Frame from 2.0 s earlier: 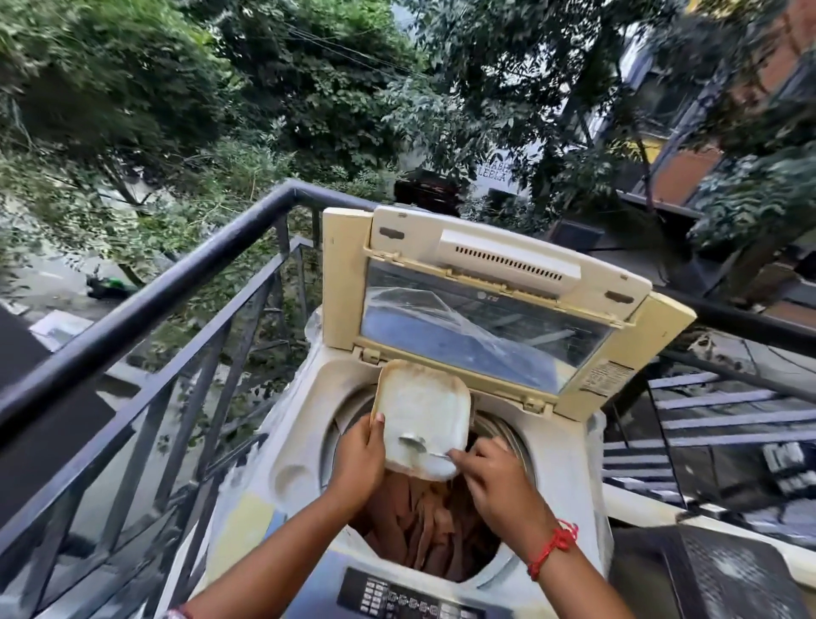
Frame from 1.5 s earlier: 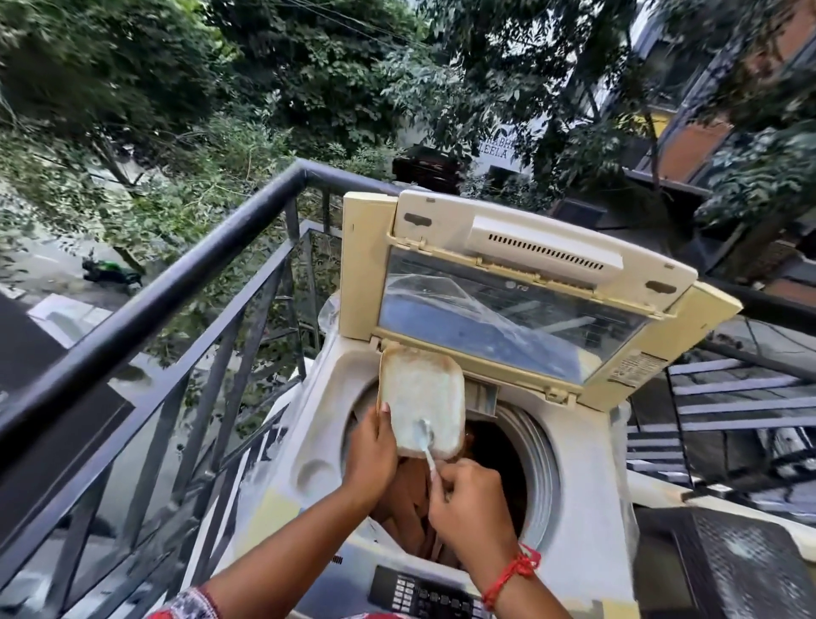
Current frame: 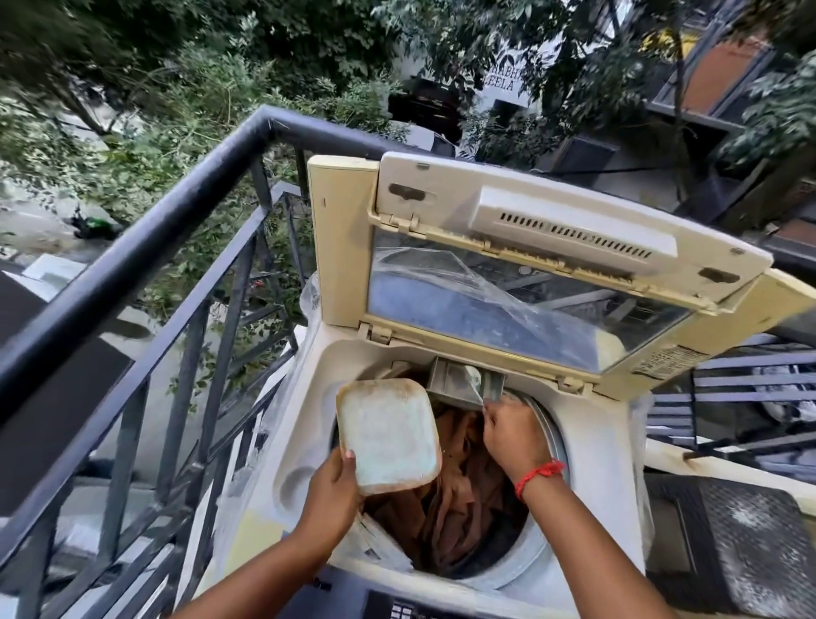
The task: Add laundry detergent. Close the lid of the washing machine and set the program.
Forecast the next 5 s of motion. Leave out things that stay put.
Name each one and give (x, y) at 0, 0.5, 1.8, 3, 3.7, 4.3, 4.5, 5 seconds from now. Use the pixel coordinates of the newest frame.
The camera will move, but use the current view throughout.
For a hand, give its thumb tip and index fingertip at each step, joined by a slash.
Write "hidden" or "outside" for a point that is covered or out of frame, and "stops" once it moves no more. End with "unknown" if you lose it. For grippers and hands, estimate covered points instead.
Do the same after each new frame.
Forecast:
square white detergent container: (389, 435) (410, 436) (784, 595) (762, 574) (764, 564) stops
small metal spoon: (478, 389) (479, 393) (775, 603) (751, 572) stops
left hand: (359, 443)/(370, 442) (371, 441)/(384, 444) (761, 571)/(746, 572) (752, 561)/(735, 540) (764, 555)/(771, 523) (512, 495)/(496, 449) (464, 478)/(449, 429) (448, 432)/(450, 387)
right hand: (493, 424)/(487, 424) (496, 426)/(490, 414) outside (758, 606)/(766, 609) (777, 578)/(793, 552) (533, 474)/(525, 424) (480, 471)/(476, 427) (471, 431)/(481, 391)

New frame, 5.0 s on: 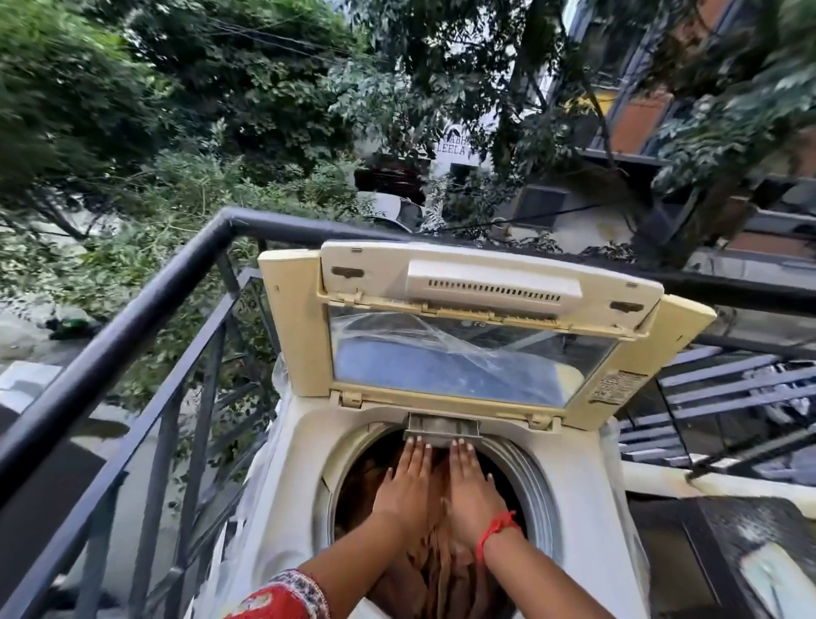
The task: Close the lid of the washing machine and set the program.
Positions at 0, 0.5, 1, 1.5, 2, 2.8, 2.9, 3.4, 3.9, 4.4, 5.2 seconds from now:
folding washing machine lid with window: (467, 338) (467, 338) (467, 338) (472, 335) (473, 372) (446, 503) (444, 502) (440, 508) stops
left hand: (429, 489)/(425, 442) (420, 479)/(425, 430) (434, 477)/(428, 426) (486, 268)/(492, 244) (489, 348)/(468, 333) outside outside outside outside outside outside
right hand: (452, 485)/(456, 442) (454, 469)/(452, 430) (442, 478)/(440, 432) (540, 270)/(534, 237) (551, 364)/(543, 342) outside outside outside outside outside outside

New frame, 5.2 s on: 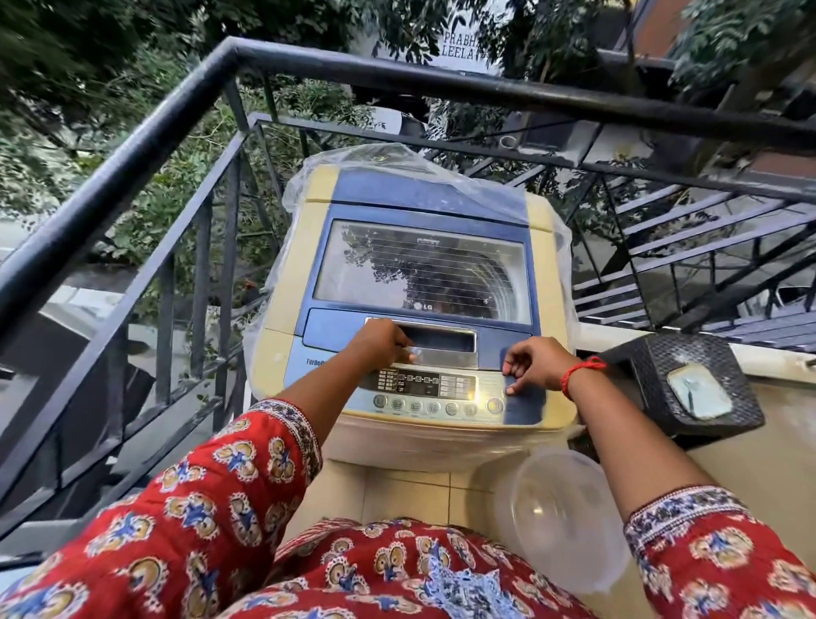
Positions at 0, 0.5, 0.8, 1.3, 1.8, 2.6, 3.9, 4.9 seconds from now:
left hand: (415, 355)/(404, 349) (414, 355)/(405, 348) (414, 355)/(406, 348) (413, 355)/(408, 346) (418, 342)/(422, 353) (398, 323)/(412, 354) (396, 332)/(408, 350) (395, 334)/(407, 353)
right hand: (511, 400)/(509, 379) (506, 399)/(508, 378) (492, 410)/(508, 379) (492, 411)/(504, 377) (460, 345)/(445, 360) (453, 335)/(427, 354) stops

